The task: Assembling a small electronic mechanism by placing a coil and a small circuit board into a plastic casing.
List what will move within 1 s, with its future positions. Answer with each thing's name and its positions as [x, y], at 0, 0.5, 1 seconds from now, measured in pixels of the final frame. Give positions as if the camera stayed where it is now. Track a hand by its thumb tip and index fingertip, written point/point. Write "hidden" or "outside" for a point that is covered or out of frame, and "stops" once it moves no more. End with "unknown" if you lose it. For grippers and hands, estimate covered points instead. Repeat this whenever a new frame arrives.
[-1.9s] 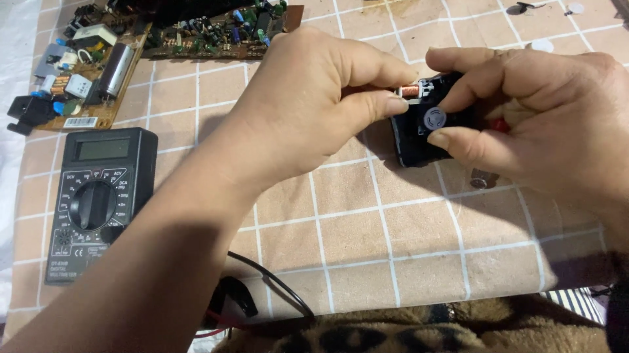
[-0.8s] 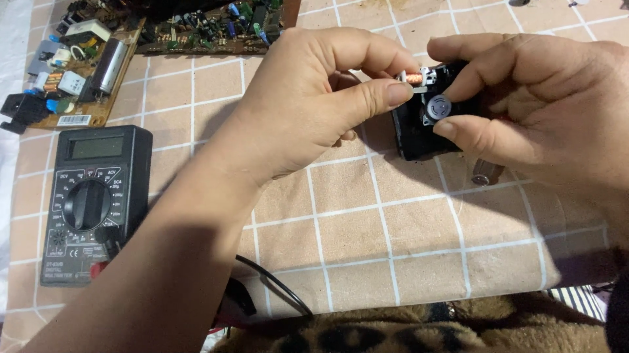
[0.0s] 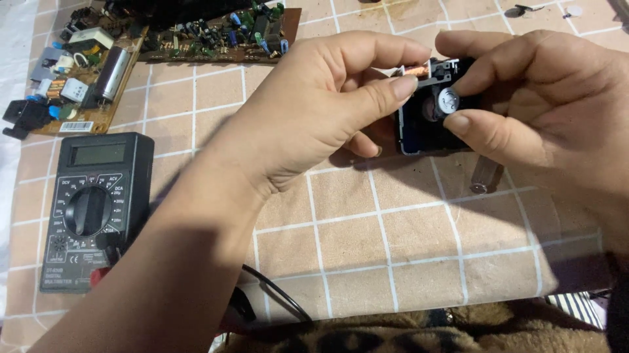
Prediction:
left hand: [415, 88]/[432, 57] [414, 78]/[418, 69] [412, 84]/[421, 66]
right hand: [458, 123]/[466, 87] [444, 128]/[459, 76] [434, 137]/[450, 77]

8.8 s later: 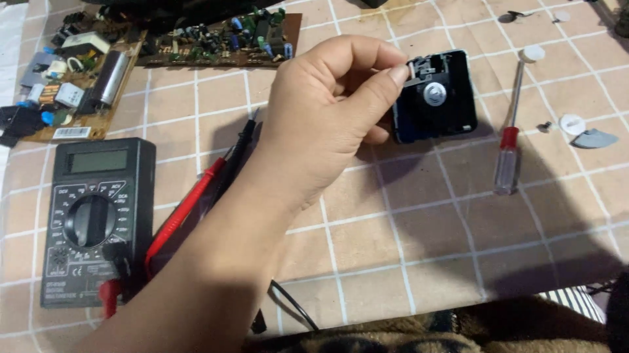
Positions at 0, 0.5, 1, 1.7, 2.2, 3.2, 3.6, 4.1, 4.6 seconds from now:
black square plastic clock casing: [433, 97] [428, 100] [440, 95] [428, 96] [405, 93] [377, 79] [377, 84] [390, 64] [390, 64]
copper coil with small circuit board: [409, 73] [411, 73] [424, 63] [406, 40] [389, 26] [348, 8] [363, 16] [365, 1] outside
left hand: [403, 77]/[405, 65] [408, 75]/[408, 67] [411, 80]/[408, 37] [380, 57]/[406, 38] [330, 35]/[402, 39] [298, 16]/[409, 35] [314, 18]/[402, 29] [337, 21]/[390, 21] [332, 21]/[397, 29]

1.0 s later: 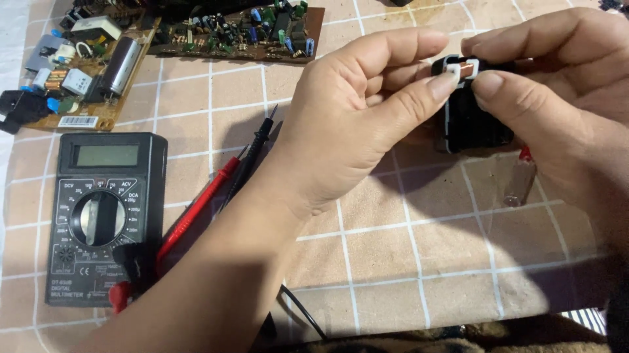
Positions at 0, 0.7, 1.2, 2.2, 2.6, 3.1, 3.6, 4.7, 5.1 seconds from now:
black square plastic clock casing: [478, 106] [470, 107] [449, 104] [419, 86] [422, 93] [433, 71] [433, 71] [425, 69] [417, 65]
copper coil with small circuit board: [463, 71] [450, 45] [433, 29] [388, 7] [405, 17] [408, 0] outside outside hidden
left hand: [450, 88]/[448, 41] [426, 63]/[448, 42] [386, 39]/[445, 44] [342, 14]/[451, 39] [365, 19]/[446, 34] [382, 22]/[431, 23] [377, 21]/[438, 32] [363, 14]/[432, 18] [361, 10]/[417, 30]
right hand: [479, 79]/[485, 48] [483, 53]/[467, 23] [466, 56]/[450, 20] [428, 13]/[413, 4] [421, 37]/[392, 1] [427, 17]/outside [438, 5]/outside outside outside

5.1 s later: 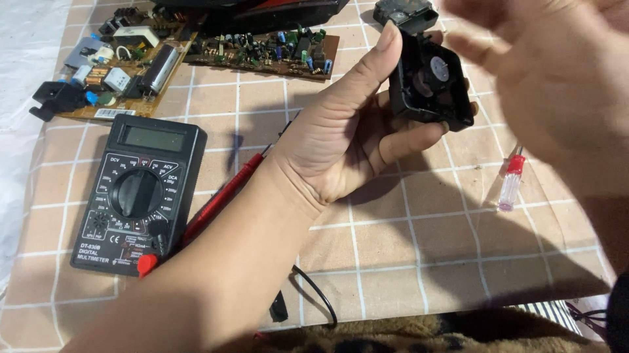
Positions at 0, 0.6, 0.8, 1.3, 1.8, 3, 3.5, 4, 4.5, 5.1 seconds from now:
black square plastic clock casing: [431, 82] [447, 99] [446, 103] [448, 108] [446, 109] [447, 108] [450, 112] [451, 119] [436, 98] [428, 91]
left hand: [393, 38]/[429, 58] [415, 66]/[441, 71] [417, 71]/[445, 68] [423, 74]/[453, 68] [419, 75]/[452, 65] [423, 74]/[454, 65] [428, 77]/[454, 81] [431, 86]/[454, 82] [412, 57]/[428, 76] [398, 45]/[432, 79]
right hand: outside [489, 130]/[475, 110] [494, 89]/[487, 78] [468, 124]/[468, 92] [470, 129]/[471, 89] [478, 109]/[476, 92] [494, 88]/[498, 72] [473, 92]/[464, 64] [498, 80]/[498, 71] [476, 129]/[474, 114]

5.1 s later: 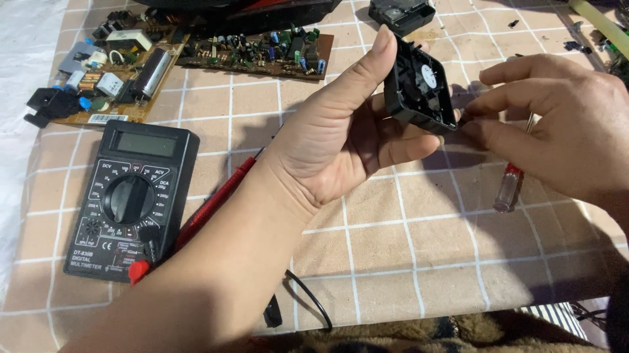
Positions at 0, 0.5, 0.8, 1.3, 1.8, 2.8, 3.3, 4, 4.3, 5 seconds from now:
black square plastic clock casing: [421, 86] [423, 94] [429, 101] [423, 98] [427, 99] [434, 104] [433, 105] [433, 107] [433, 109] [429, 109]
copper coil with small circuit board: [465, 118] [470, 99] [474, 87] [468, 90] [487, 64] [454, 81] [454, 79] [458, 83] [450, 64] [417, 88]
left hand: [387, 39]/[426, 74] [395, 49]/[425, 84] [400, 56]/[435, 82] [394, 51]/[434, 71] [397, 53]/[437, 76] [408, 58]/[440, 79] [408, 57]/[442, 81] [406, 57]/[446, 81] [408, 58]/[443, 87] [403, 57]/[444, 76]
right hand: [474, 124]/[472, 109] [483, 112]/[482, 100] [480, 97]/[482, 85] [477, 99]/[476, 87] [495, 78]/[489, 66] [476, 88]/[473, 78] [475, 88]/[471, 80] [476, 90]/[477, 84] [476, 59]/[471, 50] [466, 64]/[452, 50]

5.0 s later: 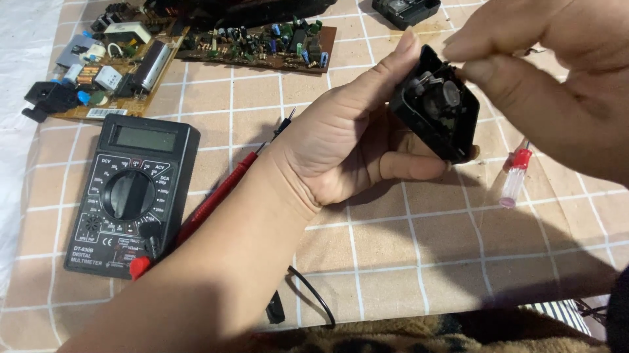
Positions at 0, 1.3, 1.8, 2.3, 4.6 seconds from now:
black square plastic clock casing: [435, 106] [428, 111] [423, 107] [426, 100] [430, 95]
copper coil with small circuit board: [425, 83] hidden hidden [403, 85] [404, 97]
left hand: [409, 51]/[452, 71] [404, 48]/[456, 88] [397, 40]/[455, 79] [395, 38]/[454, 78] [400, 49]/[438, 68]

